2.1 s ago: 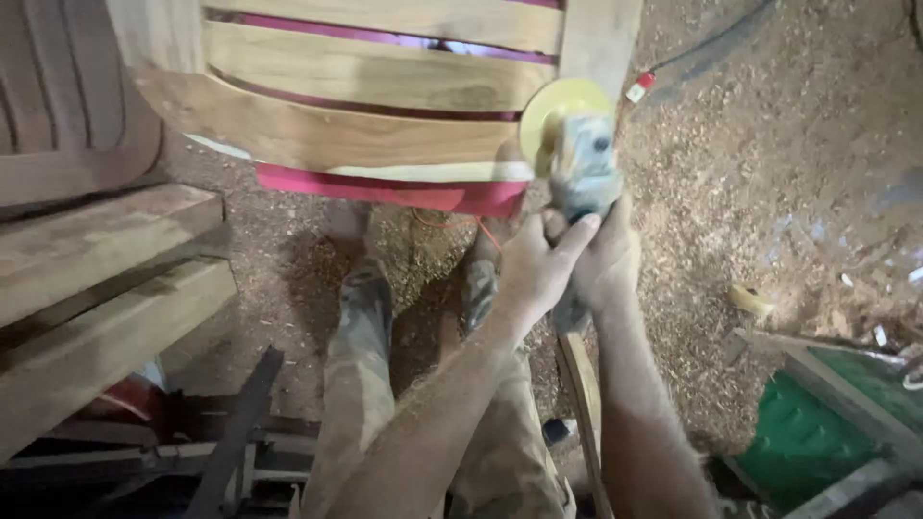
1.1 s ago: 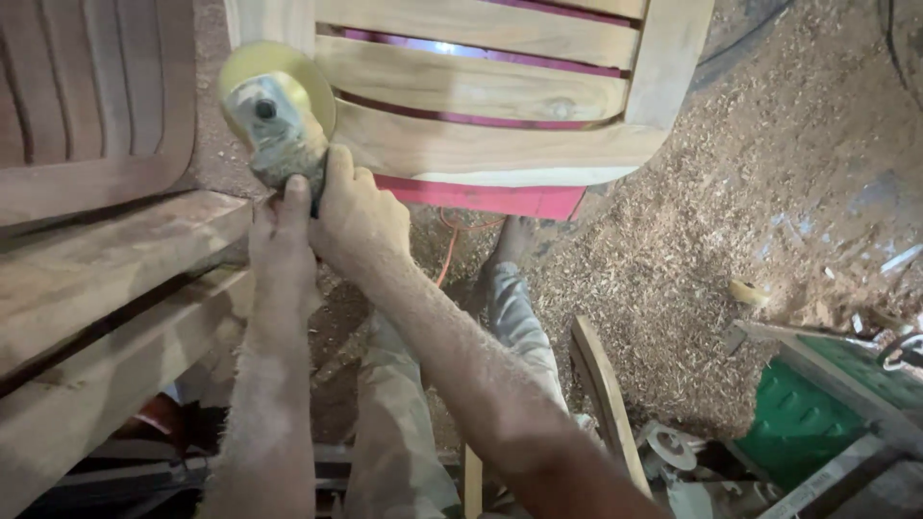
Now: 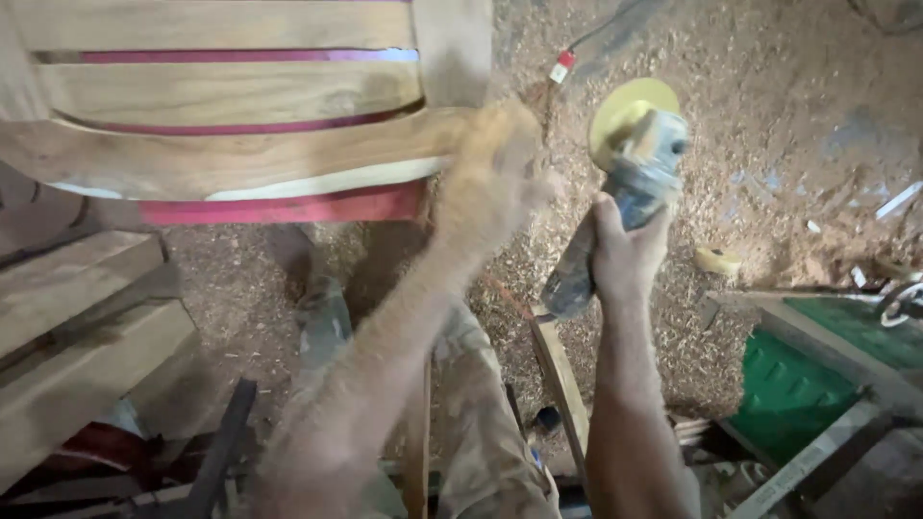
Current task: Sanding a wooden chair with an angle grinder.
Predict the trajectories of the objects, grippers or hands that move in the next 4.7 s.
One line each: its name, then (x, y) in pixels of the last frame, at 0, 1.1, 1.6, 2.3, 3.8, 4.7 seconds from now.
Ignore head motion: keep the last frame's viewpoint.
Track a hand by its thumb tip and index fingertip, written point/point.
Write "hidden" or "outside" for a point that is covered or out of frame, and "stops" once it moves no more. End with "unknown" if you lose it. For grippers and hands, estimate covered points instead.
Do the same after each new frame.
grey angle grinder with yellow sanding disc: (627, 195) (687, 262) (685, 257) (791, 111) outside (784, 6)
slatted light wooden chair seat: (238, 75) outside outside outside outside outside
left hand: (560, 174)/(526, 112) (397, 128)/(408, 42) (487, 89)/(477, 7) outside outside outside
right hand: (606, 199)/(639, 193) (694, 259)/(678, 258) (700, 251)/(670, 245) (827, 97)/(772, 100) outside outside/(756, 22)

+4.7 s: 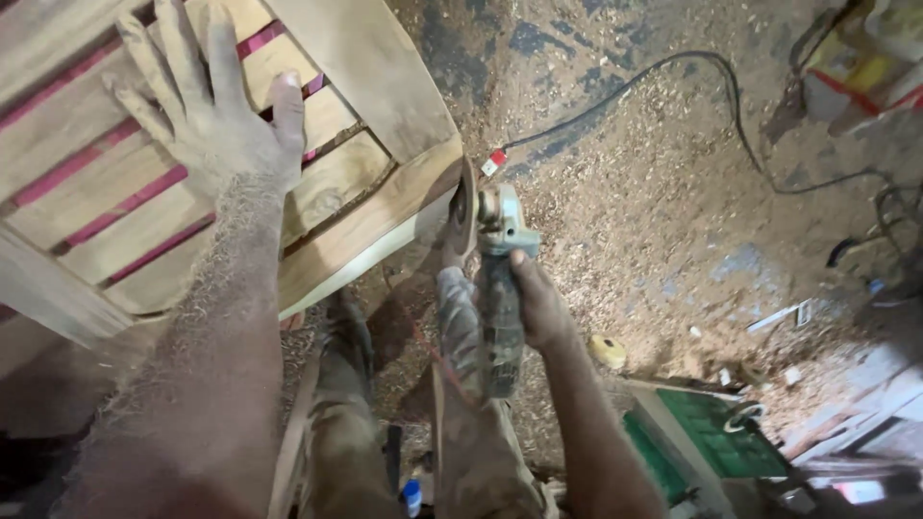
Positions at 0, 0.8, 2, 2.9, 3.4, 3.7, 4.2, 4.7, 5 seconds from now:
grey angle grinder with yellow sanding disc: (499, 267) (515, 257) (537, 231) (472, 312) (493, 296) (507, 260) (489, 291) (444, 342) (460, 324)
slatted light wooden chair seat: (187, 151) (179, 151) (226, 108) (204, 127) (143, 158) (103, 184) (120, 183) (175, 149) (183, 155)
left hand: (285, 77)/(209, 12) (294, 82)/(218, 14) (273, 71)/(201, 0) (265, 75)/(178, 7) (252, 96)/(162, 30) (249, 103)/(163, 38) (259, 107)/(172, 42) (260, 94)/(181, 29) (248, 98)/(174, 34)
right hand: (519, 253)/(484, 267) (518, 243)/(501, 246) (533, 220)/(521, 212) (469, 302)/(462, 287) (495, 285)/(478, 277) (508, 252)/(490, 258) (492, 278)/(474, 276) (445, 332)/(434, 312) (462, 315)/(450, 296)

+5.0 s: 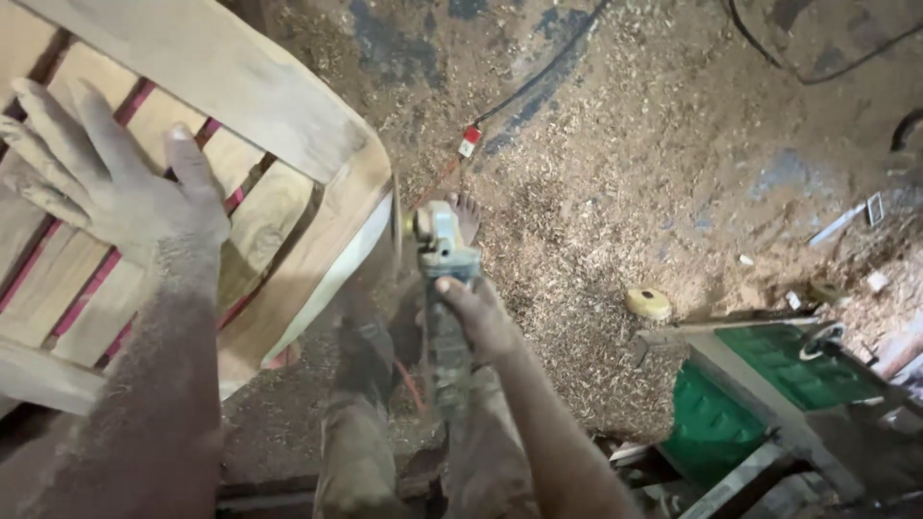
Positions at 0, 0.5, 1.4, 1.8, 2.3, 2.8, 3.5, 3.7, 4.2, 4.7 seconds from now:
grey angle grinder with yellow sanding disc: (444, 291) (483, 189) (418, 306) (392, 327) (448, 347) (505, 317) (436, 150) (402, 93) (397, 44) (399, 26)
slatted light wooden chair seat: (130, 202) (104, 203) (116, 154) (104, 148) (79, 137) outside outside outside outside outside
left hand: (168, 130)/(82, 91) (177, 131)/(88, 89) (174, 88)/(82, 39) (166, 75)/(61, 25) (306, 264)/(261, 204) (290, 120)/(168, 57) outside outside outside outside
right hand: (440, 281)/(430, 268) (468, 191)/(461, 191) (420, 290)/(406, 291) (388, 313)/(379, 302) (463, 332)/(446, 327) (527, 307)/(493, 305) (459, 114)/(418, 139) (423, 40)/(390, 78) outside/(377, 27) outside/(376, 10)

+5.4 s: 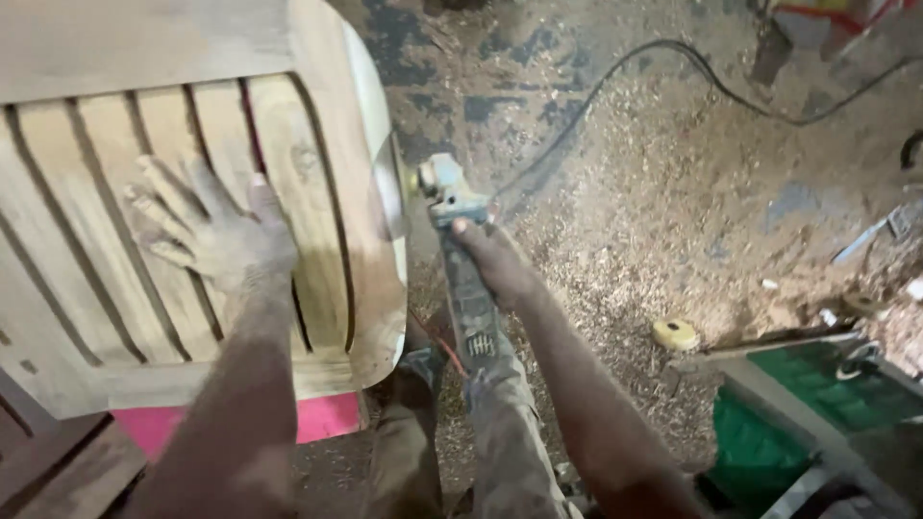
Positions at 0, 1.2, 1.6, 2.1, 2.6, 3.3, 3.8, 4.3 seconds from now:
grey angle grinder with yellow sanding disc: (461, 248) (493, 145) (477, 233) (464, 268) (459, 326) (454, 313) (457, 297) (458, 285)
slatted light wooden chair seat: (166, 216) (176, 208) (174, 220) (169, 207) (174, 211) (149, 242) (164, 252) (169, 238)
left hand: (256, 174)/(185, 153) (267, 188)/(200, 162) (263, 185)/(200, 162) (259, 168)/(190, 141) (253, 175)/(184, 152) (253, 191)/(187, 169) (266, 194)/(196, 170) (261, 192)/(202, 175)
right hand: (456, 223)/(444, 222) (477, 123)/(467, 137) (476, 208)/(461, 221) (461, 247)/(454, 247) (452, 307)/(441, 304) (458, 292)/(438, 306) (466, 270)/(443, 284) (465, 261)/(442, 275)

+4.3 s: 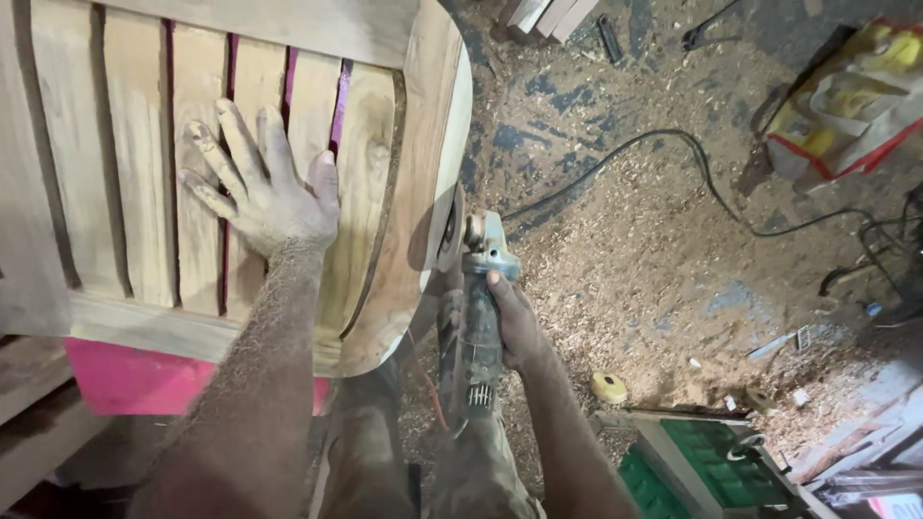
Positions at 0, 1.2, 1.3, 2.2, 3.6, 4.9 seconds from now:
grey angle grinder with yellow sanding disc: (480, 293) (507, 269) (503, 282) (501, 423) (523, 405) (541, 304)
slatted light wooden chair seat: (213, 170) (223, 154) (221, 152) hidden outside (278, 188)
right hand: (495, 273)/(465, 279) (517, 245)/(491, 243) (513, 256)/(488, 257) (513, 412)/(493, 409) (547, 398)/(515, 388) (580, 279)/(528, 284)

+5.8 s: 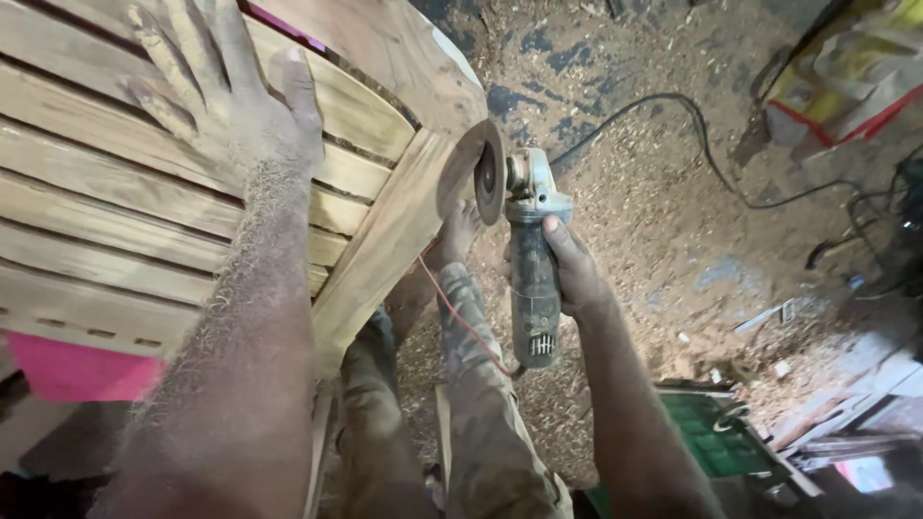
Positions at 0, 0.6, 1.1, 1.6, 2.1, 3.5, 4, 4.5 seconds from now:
grey angle grinder with yellow sanding disc: (531, 242) (548, 231) (497, 270) (488, 264) (529, 247) (477, 301) (492, 265) (562, 225)
slatted light wooden chair seat: (195, 166) (204, 175) (219, 162) (247, 159) (222, 210) (234, 176) (254, 170) (258, 178)
left hand: (294, 51)/outside (303, 47)/outside (296, 39)/outside (277, 53)/outside (264, 85)/(194, 38) (274, 61)/(204, 1) (276, 54)/(206, 2) (299, 77)/(236, 21)
right hand: (558, 218)/(519, 226) (557, 203)/(527, 219) (520, 246)/(481, 255) (508, 247)/(472, 259) (538, 226)/(515, 224) (501, 278)/(468, 284) (509, 248)/(481, 252) (566, 205)/(543, 212)

